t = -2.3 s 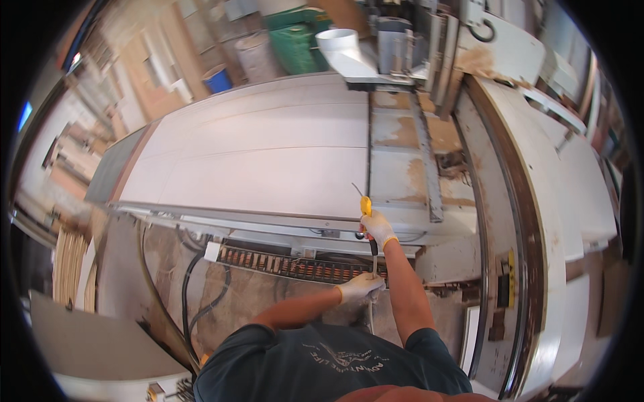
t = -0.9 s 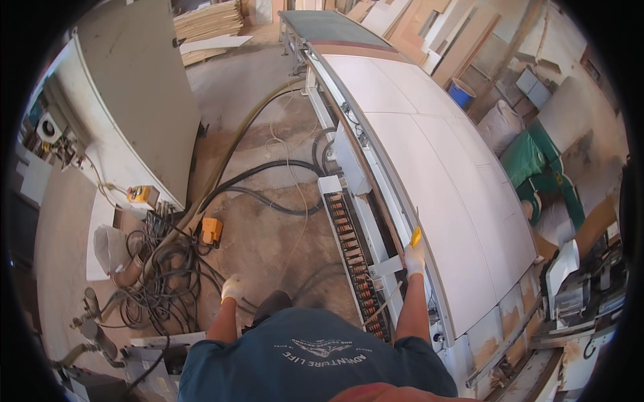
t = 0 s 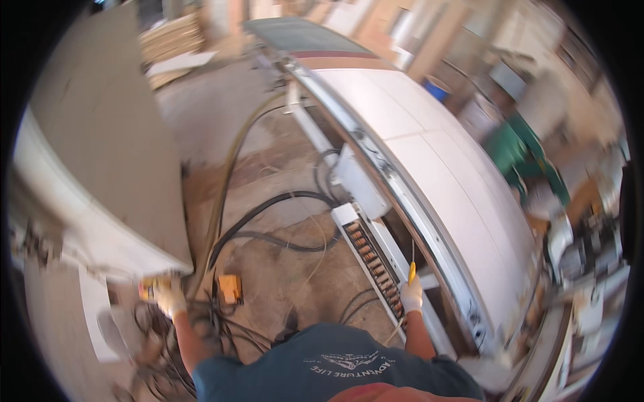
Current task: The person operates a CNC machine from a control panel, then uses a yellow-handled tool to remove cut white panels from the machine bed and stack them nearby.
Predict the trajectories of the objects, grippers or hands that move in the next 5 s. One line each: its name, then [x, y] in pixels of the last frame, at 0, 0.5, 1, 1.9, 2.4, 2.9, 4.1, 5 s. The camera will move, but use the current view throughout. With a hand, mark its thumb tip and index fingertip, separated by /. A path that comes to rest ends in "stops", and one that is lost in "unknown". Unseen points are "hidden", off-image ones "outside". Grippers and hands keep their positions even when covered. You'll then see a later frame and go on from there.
yellow air blow gun: [413, 271] [418, 306] [465, 359] outside hidden hidden hidden [503, 332]
thin translucent air hose: [393, 333] [380, 359] [377, 390] [402, 398] [527, 382] outside [410, 361] outside
left hand: [173, 283]/[159, 283] [215, 269]/[208, 266] [386, 380]/[390, 372] [405, 358]/[399, 359] unknown
right hand: [405, 284]/[411, 278] [409, 312]/[416, 312] [458, 354]/[457, 353] outside unknown

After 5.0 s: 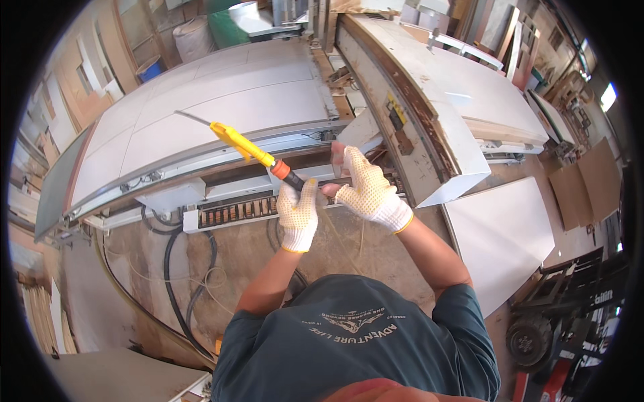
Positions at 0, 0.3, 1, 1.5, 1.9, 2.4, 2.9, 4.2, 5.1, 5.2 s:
yellow air blow gun: [241, 144] [363, 196] [445, 268] [454, 204] [468, 184] [492, 185] [430, 142] [392, 128] [415, 138] [409, 138]
thin translucent air hose: [347, 251] [349, 236] [422, 226] [448, 261] [447, 210] [445, 201] [434, 209] [412, 176] [415, 185] [412, 185]
left hand: [319, 184]/[316, 182] [393, 262]/[390, 256] [378, 238]/[377, 247] [454, 244]/[451, 251] [413, 250]/[407, 252] [324, 279]/[320, 283] [323, 251]/[315, 251] [426, 186]/[415, 185] [420, 173]/[412, 171] [419, 172]/[413, 169]
right hand: [321, 193]/[335, 148] [363, 210]/[358, 195] [444, 268]/[443, 268] [451, 206]/[446, 210] [466, 194]/[468, 194] [489, 189]/[489, 191] [431, 145]/[431, 146] [392, 130]/[389, 133] [413, 140]/[412, 142] [408, 139]/[406, 142]

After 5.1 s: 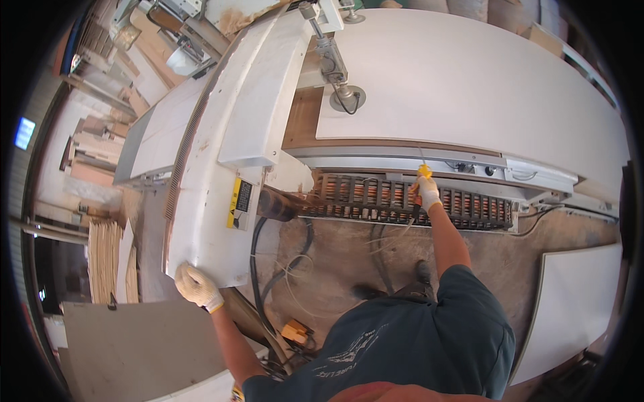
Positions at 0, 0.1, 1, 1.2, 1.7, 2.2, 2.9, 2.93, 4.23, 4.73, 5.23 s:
yellow air blow gun: [425, 172] [409, 170] [352, 163] [354, 163] [349, 178] [415, 167] [346, 171] [341, 173] [339, 158] [311, 171] [312, 154]
thin translucent air hose: [387, 243] [379, 242] [319, 251] [324, 245] [353, 232] [356, 236] [355, 241] [355, 241] [327, 234] [330, 250] [280, 224]
left hand: [189, 269]/[186, 263] [192, 267]/[188, 262] [187, 282]/[185, 277] [184, 285]/[184, 282] [183, 284]/[180, 282] [185, 283]/[184, 279] [194, 266]/[192, 258] [193, 265]/[190, 258] [185, 264]/[182, 259] stops
right hand: [420, 174]/[417, 177] [404, 173]/[401, 177] [346, 166]/[343, 168] [346, 166]/[343, 169] [349, 184]/[348, 186] [409, 169]/[407, 170] [342, 174]/[342, 177] [339, 177]/[338, 179] [331, 159]/[330, 161] [312, 172]/[312, 176] [306, 157]/[305, 157]

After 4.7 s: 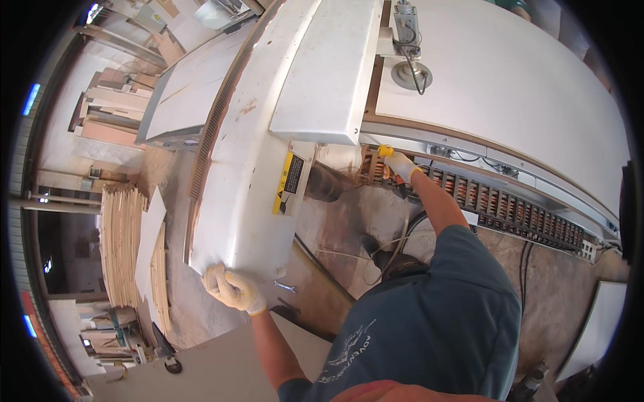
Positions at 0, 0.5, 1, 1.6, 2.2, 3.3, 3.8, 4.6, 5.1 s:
yellow air blow gun: [384, 152] [386, 131] [391, 126] [390, 132] [390, 132] [384, 103] [401, 120] [320, 249] [251, 130]
thin translucent air hose: [394, 251] [338, 212] [361, 226] [364, 222] [385, 238] [356, 211] [431, 196] [300, 205] [253, 187]
left hand: [226, 274]/[220, 266] [227, 277]/[219, 267] [211, 279]/[208, 271] [209, 271]/[205, 268] [208, 270]/[203, 267] [223, 262]/[220, 257] [279, 271]/[272, 266] [231, 227]/[234, 224] [193, 275]/[194, 278]
right hand: [386, 154]/[384, 158] [378, 133]/[377, 133] [385, 127]/[382, 128] [381, 134]/[380, 134] [385, 136]/[382, 137] [373, 110]/[377, 115] [393, 121]/[400, 133] [314, 249]/[320, 244] [248, 135]/[251, 139]

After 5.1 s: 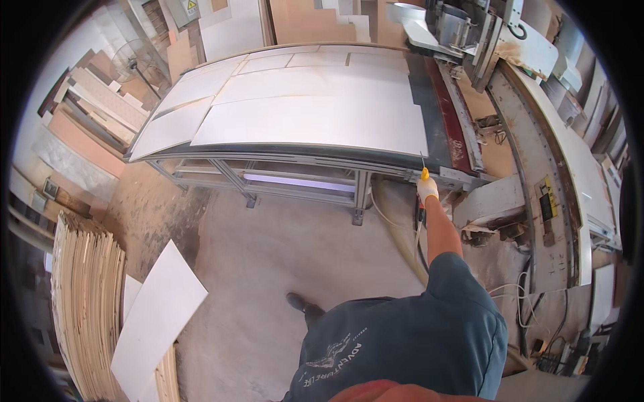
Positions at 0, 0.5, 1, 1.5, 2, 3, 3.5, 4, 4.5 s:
yellow air blow gun: [425, 175] [310, 179] [229, 146] [207, 148] [209, 146] [206, 93] [179, 106] [155, 141] [195, 118]
thin translucent air hose: [419, 246] [330, 246] [243, 175] hidden hidden [193, 119] [189, 128] [186, 135] [183, 141]
left hand: [269, 387]/[268, 390] [183, 257]/[185, 259] [179, 214]/[180, 215] [155, 172]/[155, 175] [147, 166]/[150, 174] [151, 162]/[150, 166] [157, 159]/[159, 164] [160, 155]/[162, 161] [159, 157]/[161, 158]
right hand: [417, 180]/[417, 185] [305, 185]/[310, 187] [225, 152]/[230, 150] [204, 153]/[208, 151] [204, 151]/[209, 149] [205, 97]/[206, 98] [179, 109]/[181, 109] [155, 142]/[158, 139] [192, 122]/[195, 123]

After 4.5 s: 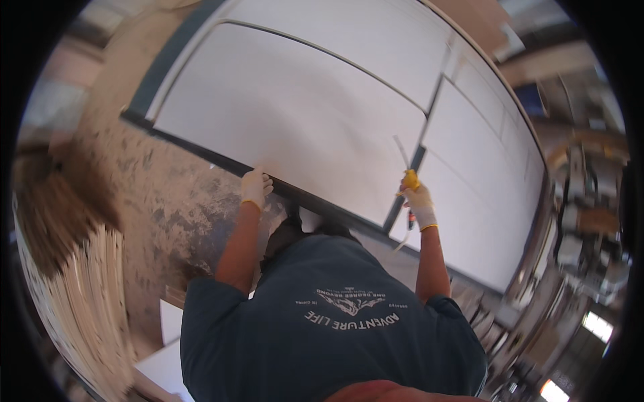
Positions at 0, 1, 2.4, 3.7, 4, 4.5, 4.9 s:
yellow air blow gun: [411, 180] [388, 201] [410, 171] [386, 91] [373, 137] [429, 259] [389, 138]
thin translucent air hose: [401, 244] hidden [368, 242] hidden [387, 232] hidden hidden
white panel with rounded corners: [294, 116] [338, 123] [364, 65] [366, 33] [351, 47] [290, 116] [287, 114]
left hand: [262, 169]/[269, 175] [284, 175]/[294, 174] [330, 15]/[338, 46] outside outside/[328, 3] [248, 134]/[253, 128] [247, 145]/[256, 139]
right hand: [406, 190]/[402, 182] [380, 210]/[386, 203] [402, 170]/[391, 172] [381, 104]/[375, 111] [366, 150]/[366, 156] [421, 257]/[420, 264] [387, 149]/[394, 153]

